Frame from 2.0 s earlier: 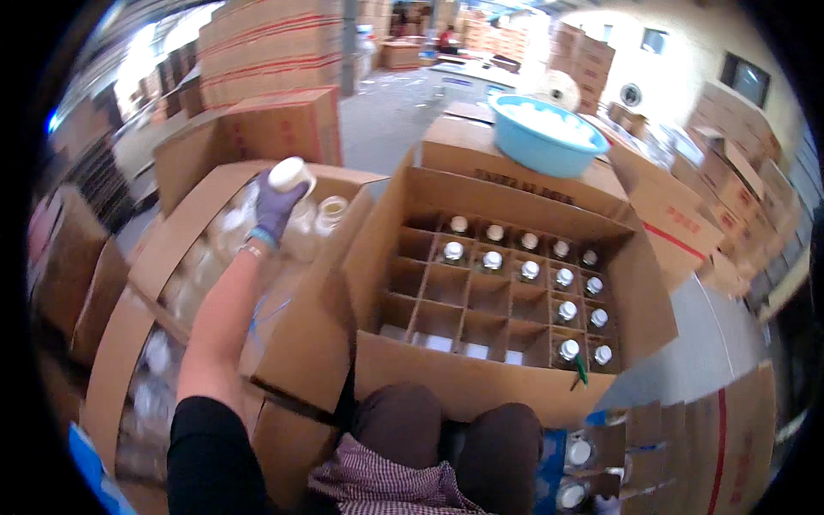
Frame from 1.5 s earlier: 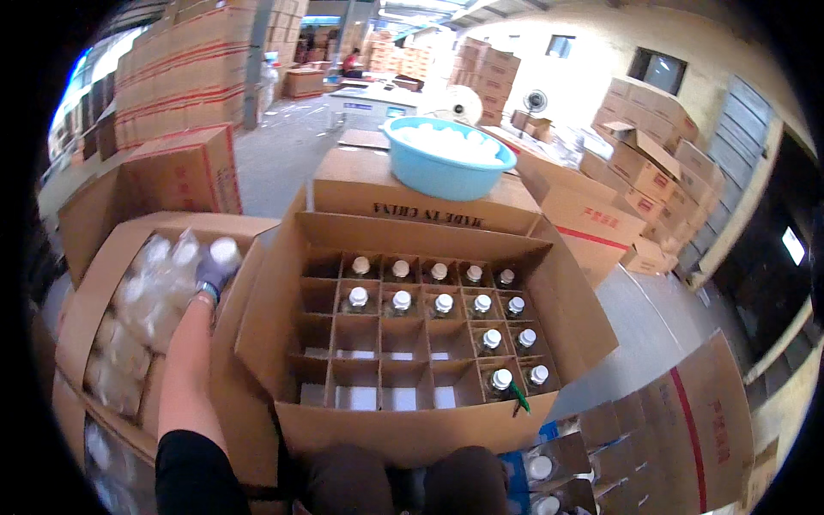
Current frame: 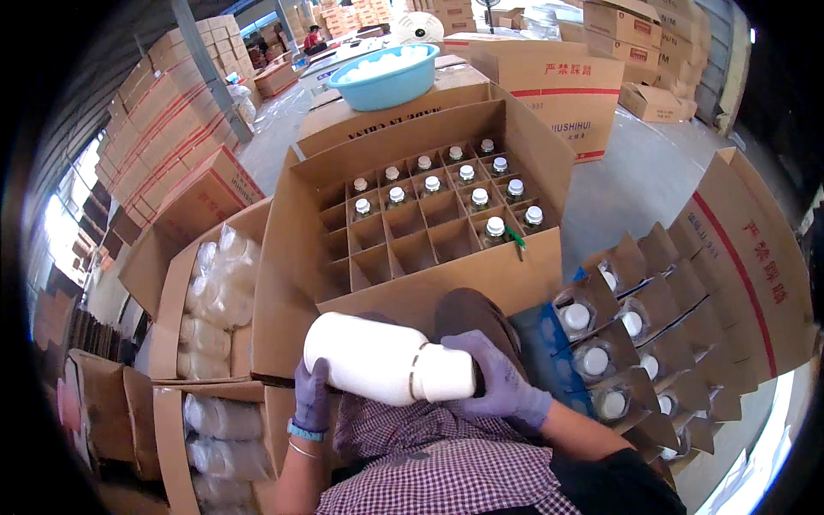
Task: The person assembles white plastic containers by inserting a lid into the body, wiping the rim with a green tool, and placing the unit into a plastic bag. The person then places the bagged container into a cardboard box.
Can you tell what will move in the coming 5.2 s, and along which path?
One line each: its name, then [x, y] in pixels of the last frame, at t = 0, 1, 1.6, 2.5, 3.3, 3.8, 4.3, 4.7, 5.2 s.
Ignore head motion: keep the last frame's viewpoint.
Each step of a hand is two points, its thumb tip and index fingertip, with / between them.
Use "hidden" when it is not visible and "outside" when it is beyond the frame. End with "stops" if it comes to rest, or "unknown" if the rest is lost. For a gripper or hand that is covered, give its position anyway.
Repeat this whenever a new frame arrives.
white plastic thermos body with handle: [364, 359] [343, 333] [486, 275] [619, 280] [432, 384] [399, 354] [371, 401] [363, 382] [315, 324]
white cup-shaped thermos cap: [445, 373] [430, 226] stops
white round base with black center: hidden hidden [349, 247] [370, 258] stops
silver glass liner with white stopper: [494, 232] [494, 232] [494, 232] [495, 212] [490, 261] [482, 311] [413, 378] [415, 343] [350, 286]
left hand: [320, 359]/[325, 341] [283, 338]/[310, 325] [354, 261]/[347, 260] [483, 215]/[470, 191] [377, 436]/[368, 388] [363, 360]/[367, 331] [409, 407]/[383, 343] [397, 401]/[368, 340] [289, 372]/[305, 352]
right hand: [461, 388]/[456, 331] [427, 343]/[403, 303] [533, 319]/[555, 279] [670, 310]/[670, 298] [457, 331]/[452, 313] [465, 326]/[465, 294] [388, 430]/[386, 333] [382, 382]/[383, 313] [425, 251]/[405, 222]

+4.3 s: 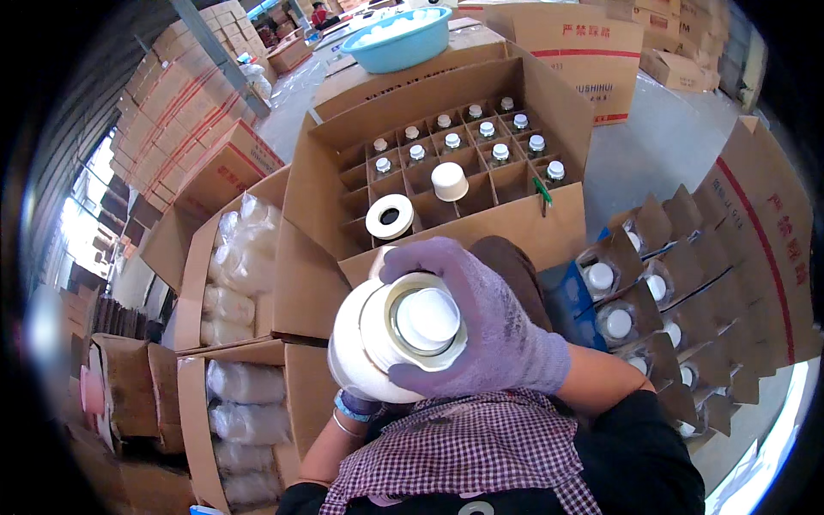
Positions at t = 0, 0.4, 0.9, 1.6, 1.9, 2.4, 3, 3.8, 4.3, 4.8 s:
white plastic thermos body with handle: [380, 341] [373, 323] [333, 280] [392, 295] [418, 327] [413, 291] [413, 291] [413, 291] [431, 299] [435, 310]
white cup-shaped thermos cap: [449, 182] [449, 182] [449, 180] [471, 296] [431, 378] [432, 368] [434, 356] [434, 356] [448, 361] hidden
white round base with black center: [389, 216] [389, 216] [389, 216] [389, 216] [389, 216] [389, 213] [380, 217] [379, 213] [428, 254] [426, 266]
silver glass liner with white stopper: [426, 322] [427, 285] [366, 241] [381, 307] [429, 305] [426, 287] hidden hidden hidden hidden
left hand: [425, 358]/[400, 294] [414, 353]/[384, 291] [308, 330]/[325, 311] [375, 363]/[349, 347] [420, 328]/[410, 312] [408, 218]/[393, 199] [368, 238]/[377, 189] [410, 234]/[373, 189] [411, 264]/[419, 250] [421, 294]/[428, 272]
right hand: [396, 372]/[393, 265] [394, 325]/[394, 252] [444, 207]/[424, 180] [462, 301]/[444, 279] [457, 303]/[452, 263] [458, 257]/[446, 230] [403, 215]/[393, 188] [400, 214]/[392, 181] [448, 245]/[435, 238] [447, 253]/[429, 267]

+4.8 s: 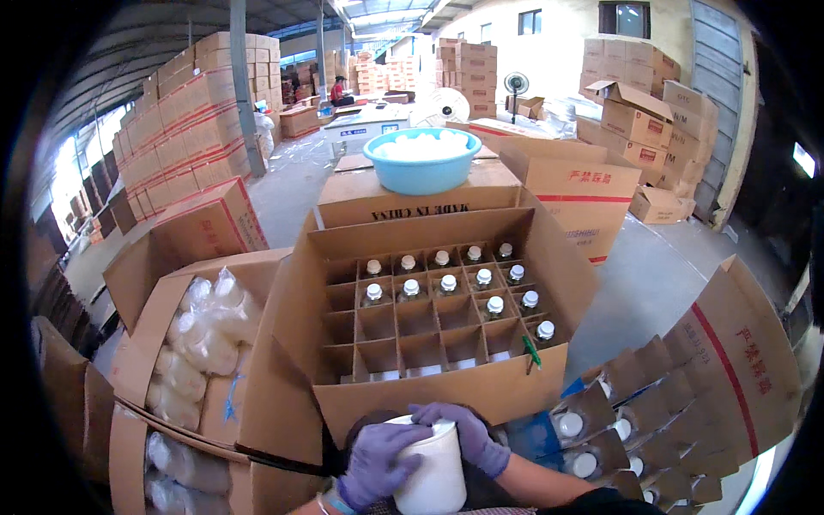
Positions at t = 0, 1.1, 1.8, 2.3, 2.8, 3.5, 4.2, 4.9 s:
white plastic thermos body with handle: [429, 470] [452, 495] [440, 474] [442, 503] [452, 506] [426, 450] stops
white round base with black center: [420, 424] [453, 446] [445, 436] [459, 491] [490, 484] [417, 408] stops
small green tool: [530, 351] [530, 351] [530, 342] [533, 410] [507, 495] [540, 338] [525, 356] [525, 356]
clear plastic bag: [236, 303] [236, 303] [236, 303] [236, 303] [236, 303] [236, 303] [218, 253] [379, 251]
left hand: [419, 456]/[423, 433] [427, 510]/[423, 465] [410, 492]/[404, 449] [405, 500]/[432, 466] [435, 509]/[451, 465] [346, 440]/[318, 392] [214, 239]/[229, 231] [282, 184]/[290, 143]
right hand: [438, 409]/[416, 419] [442, 485]/[424, 434] [522, 346]/[528, 341] [511, 437]/[495, 418] [518, 498]/[516, 487] [534, 342]/[543, 332] [527, 346]/[530, 319] [394, 296]/[413, 271]

